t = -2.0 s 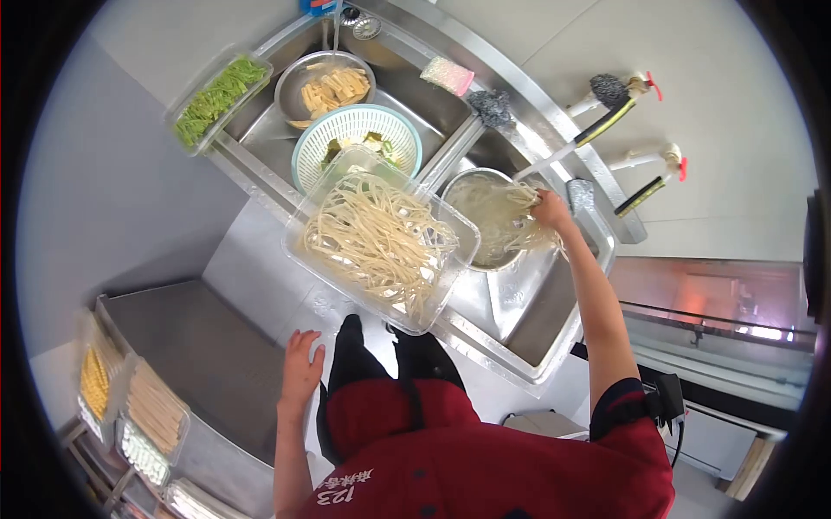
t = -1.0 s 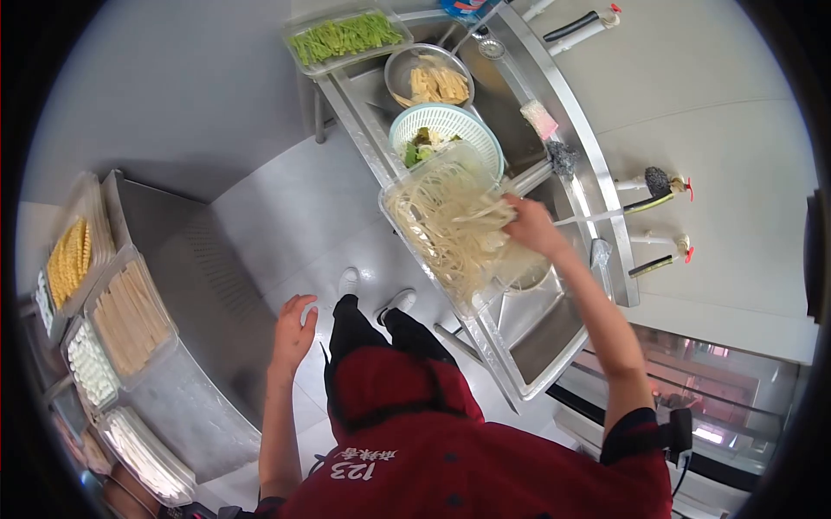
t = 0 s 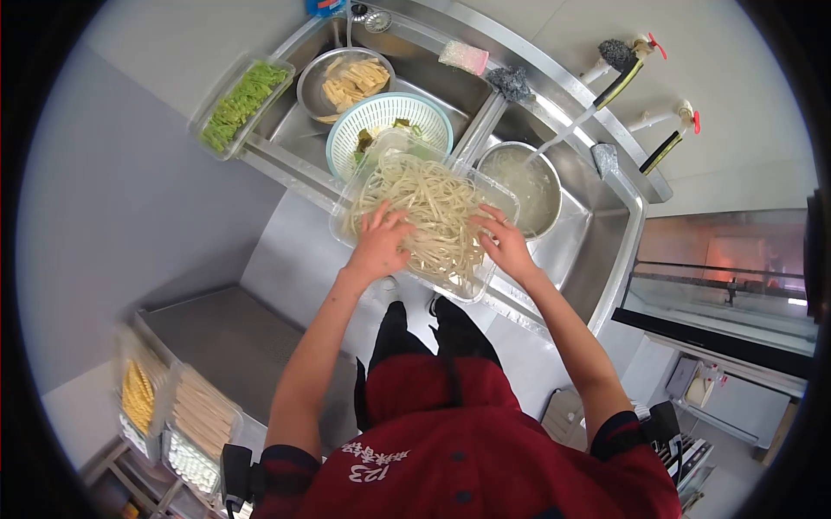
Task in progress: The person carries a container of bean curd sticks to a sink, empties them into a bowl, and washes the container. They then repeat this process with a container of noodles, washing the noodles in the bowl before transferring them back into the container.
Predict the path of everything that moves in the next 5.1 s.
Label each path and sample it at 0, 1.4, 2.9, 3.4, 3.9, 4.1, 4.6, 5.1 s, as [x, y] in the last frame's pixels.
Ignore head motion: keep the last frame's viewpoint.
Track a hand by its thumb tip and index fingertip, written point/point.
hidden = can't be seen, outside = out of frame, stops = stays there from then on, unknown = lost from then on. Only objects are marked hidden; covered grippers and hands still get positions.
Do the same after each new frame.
smaller bunch of pale flat noodles: [522, 189] [522, 189] [522, 189] [514, 197] [505, 208] [519, 214] [588, 179] [438, 229]
left hand: [404, 247]/[411, 228] [435, 277]/[450, 262] [492, 249]/[483, 233] [394, 372]/[383, 362] [408, 369]/[398, 359] [399, 361]/[389, 351] [362, 337]/[356, 324] [326, 352]/[320, 340]
right hand: [480, 240]/[471, 220] [464, 284]/[458, 267] [526, 196]/[545, 189] [485, 190]/[492, 178] [486, 216]/[484, 198] [511, 214]/[500, 199] [587, 183]/[566, 159] [428, 213]/[419, 189]

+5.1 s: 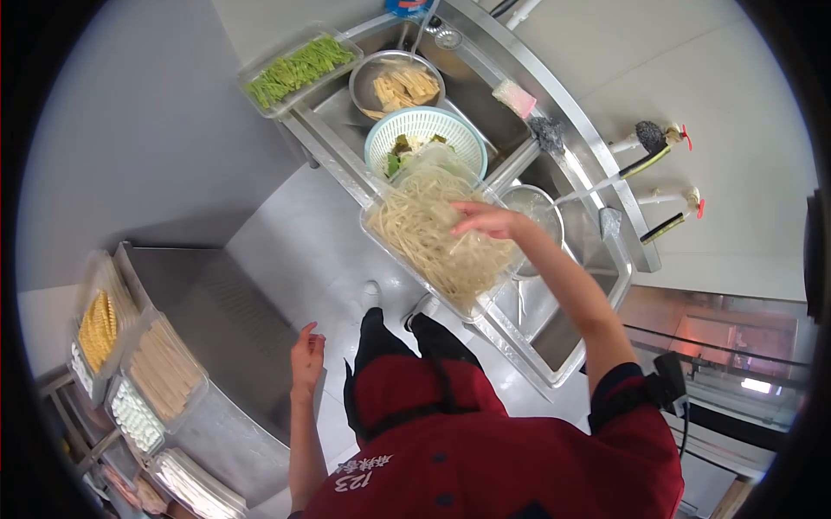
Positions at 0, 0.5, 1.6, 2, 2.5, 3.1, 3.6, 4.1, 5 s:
left hand: [319, 338]/[315, 324] [424, 239]/[432, 222] [460, 191]/[468, 181] [452, 226]/[460, 212] [427, 244]/[442, 233] [431, 218]/[428, 200] [554, 284]/[552, 268] [526, 256]/[522, 238] [553, 314]/[554, 311]
right hand: [460, 229]/[453, 205] [486, 220]/[475, 196] [502, 238]/[506, 224] [504, 282]/[507, 268] [492, 306]/[488, 297] [514, 298]/[517, 294] [546, 236]/[545, 236] [549, 259]/[554, 258] [535, 264]/[537, 253]

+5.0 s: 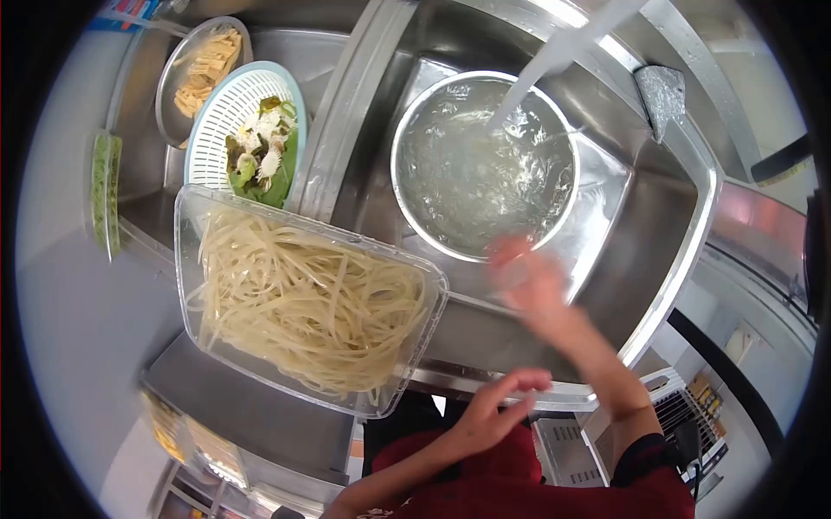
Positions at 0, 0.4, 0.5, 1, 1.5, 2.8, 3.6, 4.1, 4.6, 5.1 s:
left hand: [528, 395]/[541, 374] [497, 446]/[521, 421] [496, 445]/[521, 418] [498, 447]/[522, 420] [486, 449]/[512, 419] [492, 183]/[471, 163] [447, 154]/[425, 141] [451, 152]/[435, 140] [443, 148]/[429, 134] [473, 166]/[457, 161]
right hand: [498, 268]/[495, 245] [417, 260]/[416, 248] [439, 271]/[438, 266] [480, 258]/[469, 238] [391, 233]/[389, 202] [514, 261]/[514, 252] [571, 139]/[575, 128] [576, 158]/[579, 159] [507, 198]/[513, 192] [476, 172]/[470, 157]

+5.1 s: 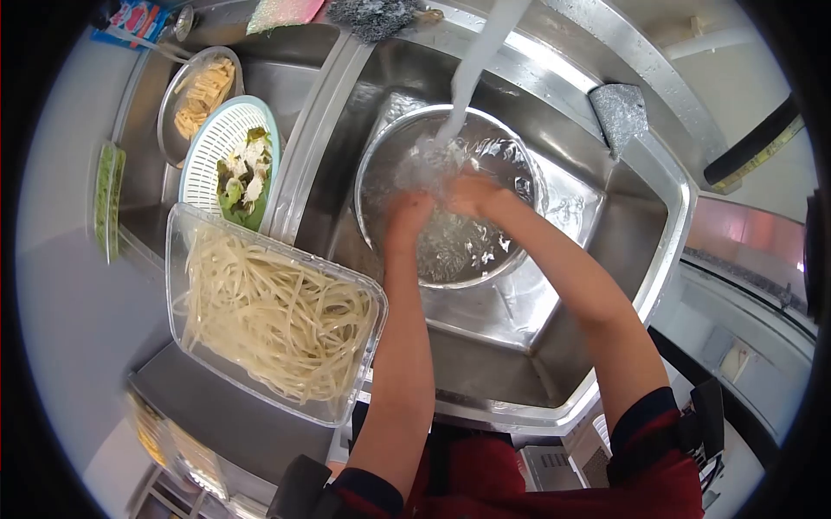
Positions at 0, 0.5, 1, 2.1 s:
left hand: [434, 194]/[421, 189] [442, 214]/[452, 220] [506, 215]/[524, 223] [173, 294]/[193, 282]
right hand: [438, 199]/[435, 185] [461, 202]/[448, 207] [546, 216]/[542, 206] [217, 360]/[222, 332]

